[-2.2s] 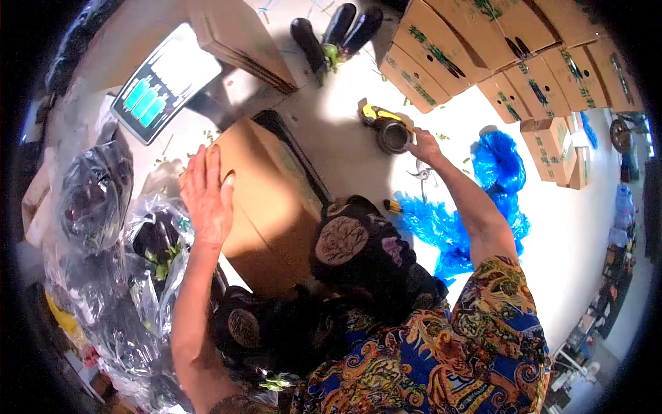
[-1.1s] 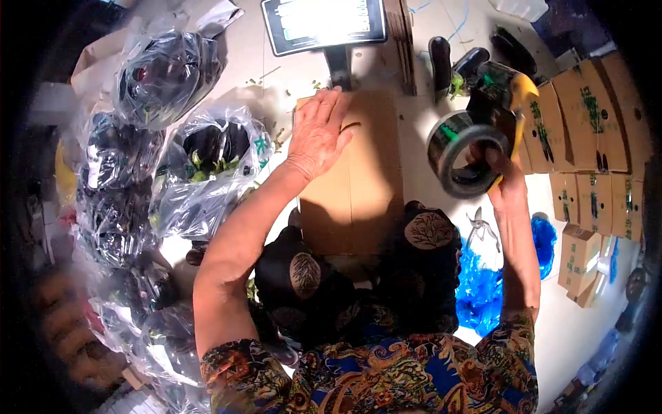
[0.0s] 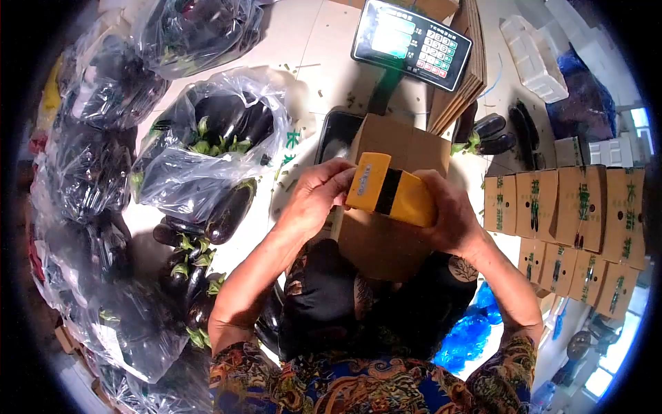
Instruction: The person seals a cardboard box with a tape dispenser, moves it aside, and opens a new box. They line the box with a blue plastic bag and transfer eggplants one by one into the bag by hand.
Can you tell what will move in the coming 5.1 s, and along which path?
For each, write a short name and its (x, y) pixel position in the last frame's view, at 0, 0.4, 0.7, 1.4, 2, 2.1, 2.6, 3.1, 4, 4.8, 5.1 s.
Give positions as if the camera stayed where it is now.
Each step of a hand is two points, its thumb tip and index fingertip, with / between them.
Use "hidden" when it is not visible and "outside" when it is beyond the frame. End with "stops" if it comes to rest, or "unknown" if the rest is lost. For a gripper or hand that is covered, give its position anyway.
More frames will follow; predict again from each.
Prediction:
cardboard box with green print: (395, 223) (395, 223) (395, 223) (395, 223) (401, 177) (401, 182) (396, 198) (373, 203) (364, 198) (370, 182) (372, 179)
yellow tape dispenser: (391, 193) (370, 190) (399, 197) (405, 196) (410, 200) (410, 203) (454, 213) (445, 218) (376, 167) (439, 217) (420, 215)
left hand: (351, 172)/(362, 175) (332, 174)/(344, 178) (301, 168)/(307, 176) (348, 174)/(339, 179) (413, 149)/(419, 120) (410, 153)/(417, 124) (406, 151)/(416, 124) (338, 170)/(342, 164) (343, 139)/(335, 127) (338, 137)/(325, 138) (337, 140)/(343, 150)
right hand: (402, 221)/(412, 182) (387, 215)/(399, 182) (416, 223)/(427, 190) (427, 214)/(434, 188) (436, 225)/(441, 197) (432, 227)/(435, 195) (468, 229)/(473, 203) (448, 231)/(458, 211) (397, 191)/(404, 167) (436, 231)/(447, 208) (422, 230)/(432, 205)

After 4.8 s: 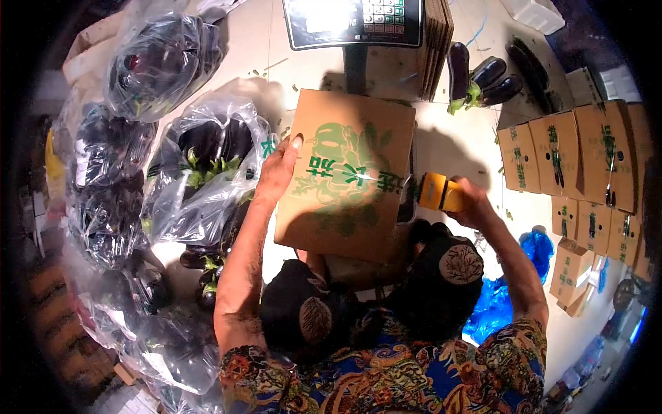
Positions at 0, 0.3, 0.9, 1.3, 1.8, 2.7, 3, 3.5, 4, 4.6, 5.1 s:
cardboard box with green print: (346, 176) (347, 173) (331, 186) (296, 158) (300, 159) (299, 157) (337, 166) (390, 200) (342, 196) (367, 177) (374, 173)
yellow tape dispenser: (441, 194) (421, 193) (334, 160) (335, 163) (409, 184) (358, 162) (449, 184) (476, 164) (402, 156) (483, 184) (468, 215)
left hand: (298, 140)/(294, 140) (297, 144)/(314, 148) (279, 121)/(295, 122) (265, 117)/(269, 116) (260, 115)/(260, 119) (258, 113)/(268, 123) (315, 136)/(296, 100) (400, 195)/(406, 152) (275, 202)/(289, 204) (280, 147)/(282, 131) (306, 118)/(306, 104)
right hand: (441, 209)/(447, 182) (427, 210)/(432, 180) (366, 184)/(372, 150) (363, 189)/(375, 156) (415, 205)/(424, 174) (364, 174)/(370, 167) (447, 178)/(449, 165) (484, 150)/(474, 149) (405, 145)/(398, 130) (500, 178)/(480, 169) (468, 228)/(475, 187)

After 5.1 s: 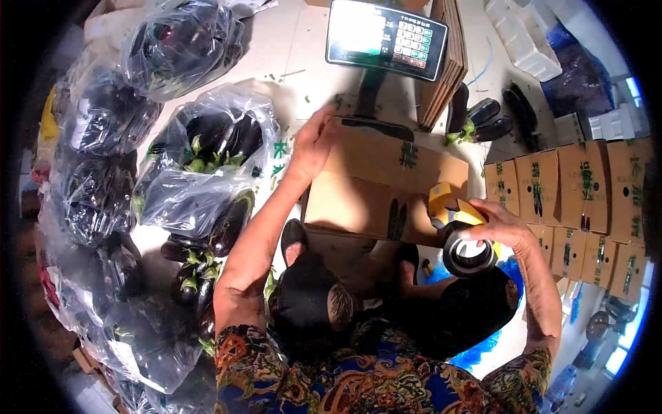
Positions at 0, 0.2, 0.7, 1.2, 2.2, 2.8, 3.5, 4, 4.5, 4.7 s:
cardboard box with green print: (383, 184) (370, 171) (370, 171) (370, 171) (370, 171) (370, 171) (341, 191) (379, 183) (403, 194) (405, 193)
yellow tape dispenser: (461, 228) (448, 205) (424, 187) (416, 194) (383, 177) (376, 174) (392, 175) (439, 194) (481, 207) (479, 210)
left hand: (333, 124)/(333, 112) (334, 134)/(342, 130) (369, 174)/(381, 182) (358, 181)/(368, 188) (295, 173)/(299, 172) (317, 177)/(317, 175) (321, 146)/(327, 134) (340, 147)/(332, 123) (339, 155)/(343, 154) (335, 140)/(339, 144)
right hand: (463, 236)/(468, 206) (448, 239)/(458, 200) (413, 227)/(430, 177) (409, 229)/(421, 182) (377, 200)/(385, 164) (369, 196)/(370, 158) (384, 197)/(385, 158) (459, 214)/(462, 176) (490, 223)/(499, 195) (490, 226)/(500, 198)

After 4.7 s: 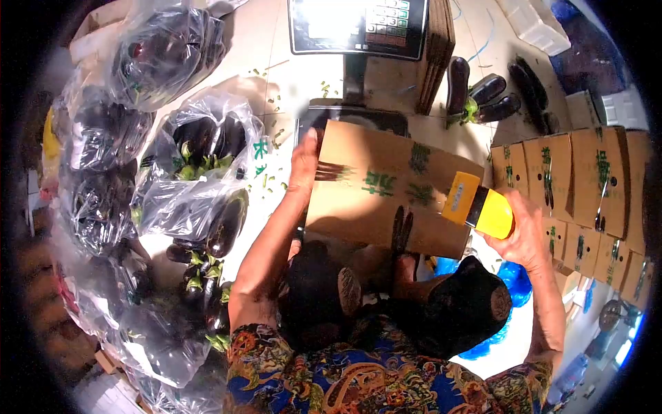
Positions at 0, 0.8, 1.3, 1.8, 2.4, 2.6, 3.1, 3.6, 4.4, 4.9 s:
cardboard box with green print: (391, 190) (446, 200) (449, 197) (425, 203) (416, 204) (411, 207) (408, 208) (411, 209) (412, 210) (447, 206)
yellow tape dispenser: (478, 206) (499, 224) (487, 220) (442, 237) (429, 218) (436, 224) (440, 220) (446, 219) stops
blue plastic bags: (509, 295) (509, 295) (509, 295) (509, 295) (509, 295) (509, 295) (509, 295) (513, 291) (477, 334) (477, 334)
left hand: (315, 136)/(323, 138) (357, 133)/(340, 107) (356, 133)/(339, 109) (336, 124)/(317, 102) (329, 123)/(307, 106) (324, 123)/(300, 107) (321, 119)/(304, 113) (323, 118)/(321, 124) (313, 127)/(312, 136) (292, 163)/(296, 166)
right hand: (485, 231)/(498, 198) (503, 240)/(515, 221) (487, 236)/(497, 217) (445, 249)/(460, 227) (432, 227)/(435, 224) (440, 230)/(442, 228) (436, 216)/(447, 201) (502, 285)/(508, 278) (434, 305)/(431, 298) (459, 190)/(435, 178)

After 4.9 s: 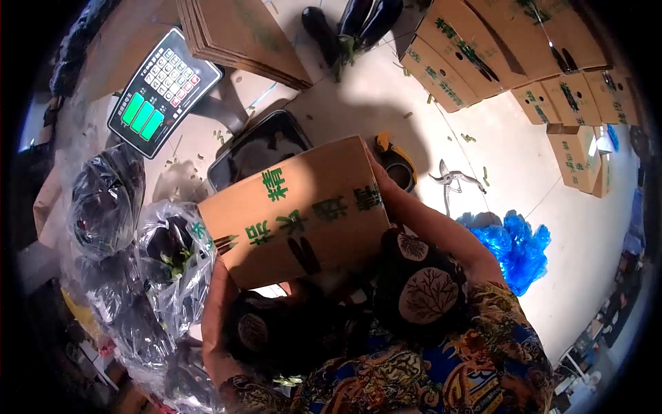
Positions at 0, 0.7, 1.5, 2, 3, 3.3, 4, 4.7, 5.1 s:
cardboard box with green print: (295, 212) (294, 215) (542, 177) (552, 143) (532, 127) stops
foldable cardboard box: hidden hidden hidden hidden hidden (218, 21) outside (296, 67) (103, 371)
left hand: (197, 245)/(215, 233) (203, 224)/(208, 210) (451, 123)/(456, 132) (431, 167)/(425, 163) (323, 214)/(329, 200) (308, 279)/(315, 260) (297, 277)/(304, 260) (299, 301)/(309, 282) (284, 341)/(289, 319)
right hand: (364, 145)/(344, 146) (363, 170)/(347, 181) (567, 189)/(549, 180) (512, 183)/(549, 166) (448, 171)/(459, 150) (253, 40)/(272, 25) outside (349, 48)/(360, 46) outside

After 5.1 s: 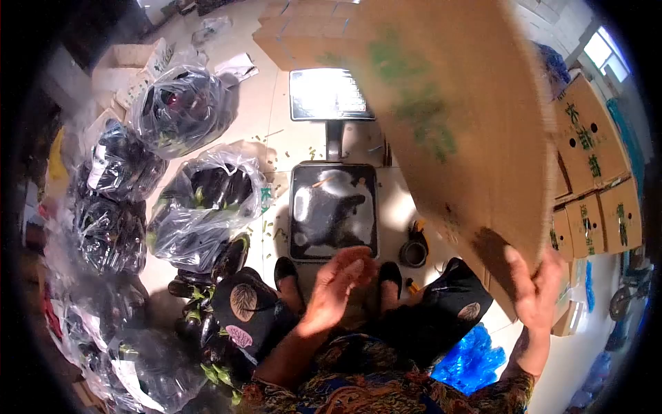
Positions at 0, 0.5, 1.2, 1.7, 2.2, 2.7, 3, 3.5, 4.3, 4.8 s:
foldable cardboard box: (455, 135) (326, 222) (351, 208) (339, 215) (339, 212) (348, 220) (353, 211) (349, 203) (346, 212) (345, 214)
left hand: (356, 265)/(366, 254) (253, 141)/(230, 142) (275, 177)/(251, 160) (280, 144)/(242, 120) (241, 210)/(222, 206) (307, 235)/(276, 233) (311, 231)/(288, 230) (300, 209)/(299, 218) (255, 177)/(257, 170) (287, 174)/(283, 163)
right hand: (510, 252)/(513, 230) (365, 250)/(370, 241) (383, 212)/(374, 204) (374, 207)/(366, 213) (366, 160)/(372, 155) (333, 157)/(340, 152) (368, 150)/(366, 143) (342, 226)/(322, 202) (375, 206)/(375, 172) (367, 224)/(372, 181)

